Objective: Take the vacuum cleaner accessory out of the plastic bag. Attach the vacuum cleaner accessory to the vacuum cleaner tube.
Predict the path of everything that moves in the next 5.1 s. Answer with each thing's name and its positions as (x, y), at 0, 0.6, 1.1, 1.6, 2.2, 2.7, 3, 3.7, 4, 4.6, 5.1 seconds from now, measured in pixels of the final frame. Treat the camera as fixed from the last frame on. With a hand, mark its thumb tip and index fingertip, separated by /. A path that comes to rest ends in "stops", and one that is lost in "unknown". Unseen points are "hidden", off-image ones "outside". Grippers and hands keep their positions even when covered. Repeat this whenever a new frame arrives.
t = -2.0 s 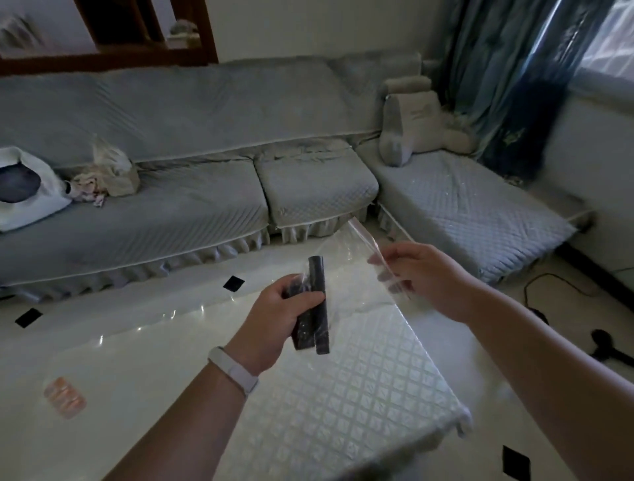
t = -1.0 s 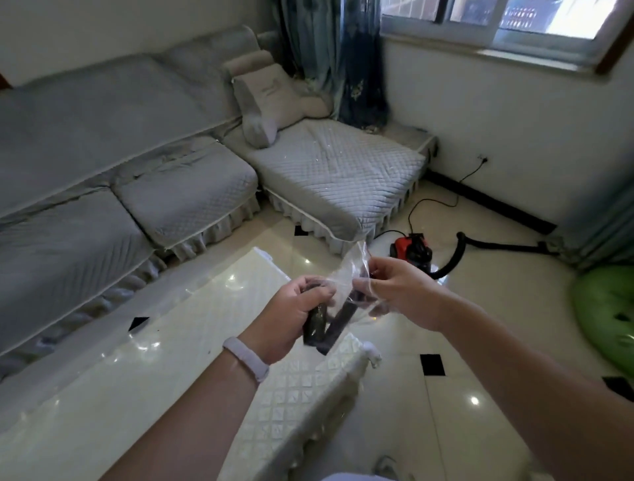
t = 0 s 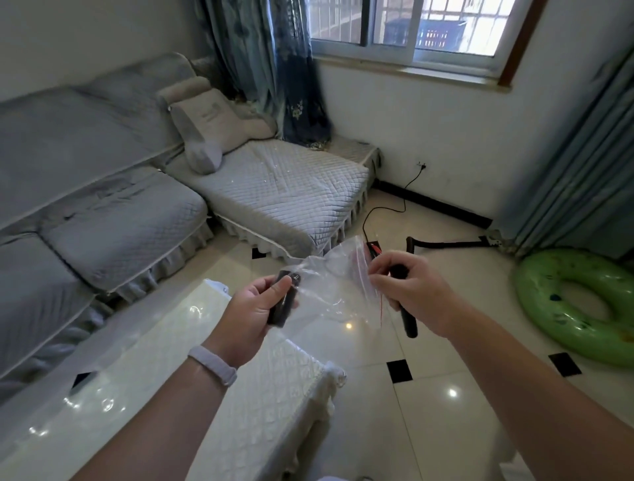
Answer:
clear plastic zip bag: (332, 288) (287, 284) (266, 298) (272, 302) (261, 307) (217, 353) (206, 389) (198, 388) (180, 401) (180, 401) hidden
long narrow black nozzle: (405, 300) (342, 309) (307, 325) (302, 328) (307, 325) (266, 344) (249, 371) (215, 378) (201, 360) (309, 299) (491, 279)
short black tapered adapter: (283, 299) (241, 301) (226, 307) (243, 320) (255, 307) (237, 329) (226, 361) (195, 372) (180, 351) (279, 283) (427, 240)
left hand: (289, 279)/(295, 281) (241, 279)/(257, 278) (229, 290)/(232, 285) (236, 293)/(235, 302) (217, 295)/(216, 305) (168, 352)/(165, 356) (166, 389)/(163, 393) (164, 390)/(157, 386) (169, 350)/(177, 347) (279, 284)/(285, 281) (426, 236)/(428, 237)
right hand: (371, 282)/(370, 280) (300, 274)/(293, 275) (267, 312)/(260, 302) (272, 309)/(259, 299) (269, 295)/(278, 301) (239, 315)/(241, 314) (227, 347)/(231, 347) (195, 360)/(198, 360) (180, 340)/(182, 339) (288, 272)/(289, 273) (474, 239)/(474, 251)

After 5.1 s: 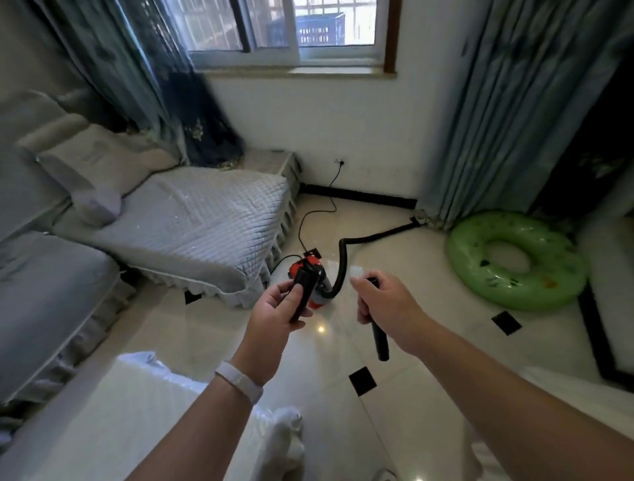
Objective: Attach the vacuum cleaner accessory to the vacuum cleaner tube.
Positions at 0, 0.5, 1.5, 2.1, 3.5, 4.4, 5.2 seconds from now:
long narrow black nozzle: (378, 322) (416, 257) (407, 156) (467, 131) (411, 175) (388, 207) (390, 204)
short black tapered adapter: (302, 293) (347, 226) (356, 136) (414, 113) (388, 170) (376, 200) (377, 201)
left hand: (298, 289)/(304, 286) (346, 220)/(349, 222) (357, 132)/(361, 134) (416, 108)/(416, 112) (389, 168)/(388, 169) (377, 198)/(375, 200) (378, 199)/(374, 198)
right hand: (353, 278)/(355, 292) (407, 229)/(404, 236) (397, 138)/(396, 144) (454, 118)/(454, 121) (400, 170)/(399, 172) (382, 208)/(381, 208) (385, 205)/(385, 207)

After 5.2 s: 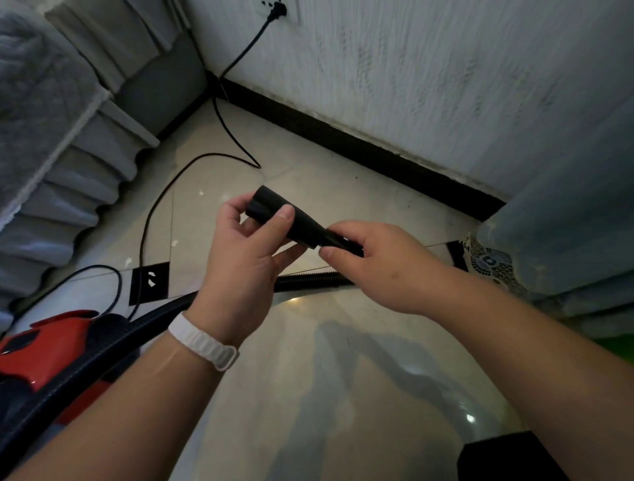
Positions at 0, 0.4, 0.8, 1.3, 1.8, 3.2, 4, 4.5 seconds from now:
long narrow black nozzle: (349, 247) (374, 240) (378, 198) (363, 197) (341, 253) (445, 309) hidden hidden
short black tapered adapter: (283, 217) (279, 216) (276, 217) (261, 215) (261, 232) (377, 255) (457, 285) (485, 303)
black vacuum tube with hose: (342, 280) (342, 280) (342, 280) (342, 280) (342, 280) (342, 280) (365, 280) (377, 283)
left hand: (286, 211)/(273, 194) (274, 202)/(268, 195) (270, 201)/(268, 202) (254, 204)/(251, 196) (258, 211)/(257, 205) (382, 232)/(375, 218) (422, 280)/(406, 278) (443, 287)/(436, 274)
right hand: (319, 245)/(320, 252) (339, 211)/(345, 228) (387, 170)/(382, 187) (372, 177)/(374, 189) (334, 254)/(346, 263) (365, 273)/(369, 248) (448, 295)/(453, 285) (476, 313)/(482, 304)

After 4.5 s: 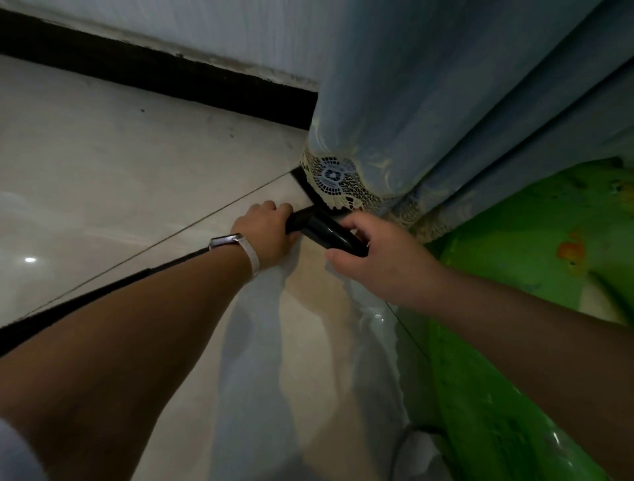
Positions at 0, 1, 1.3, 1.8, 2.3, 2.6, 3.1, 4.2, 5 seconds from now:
long narrow black nozzle: hidden hidden hidden hidden (109, 289) (125, 282) (114, 321) (109, 313) outside
short black tapered adapter: (333, 233) outside outside outside outside outside outside outside outside
left hand: (297, 228)/(287, 214) outside outside outside unknown
right hand: (325, 251)/(330, 236) outside outside outside outside outside outside outside/(5, 387) outside

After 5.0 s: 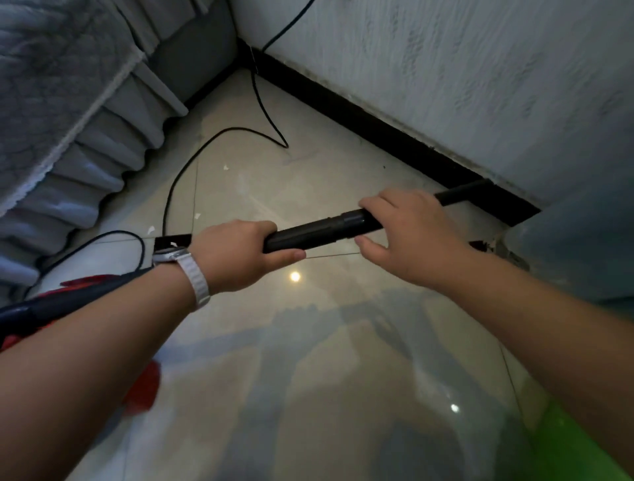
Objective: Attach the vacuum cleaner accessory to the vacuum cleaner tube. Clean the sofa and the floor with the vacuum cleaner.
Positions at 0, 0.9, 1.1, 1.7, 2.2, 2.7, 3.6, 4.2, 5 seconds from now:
long narrow black nozzle: (451, 196) hidden hidden hidden hidden outside outside outside hidden
short black tapered adapter: (372, 219) hidden hidden hidden hidden outside outside outside hidden
black vacuum tube with hose: (193, 264) hidden hidden hidden hidden outside outside outside outside

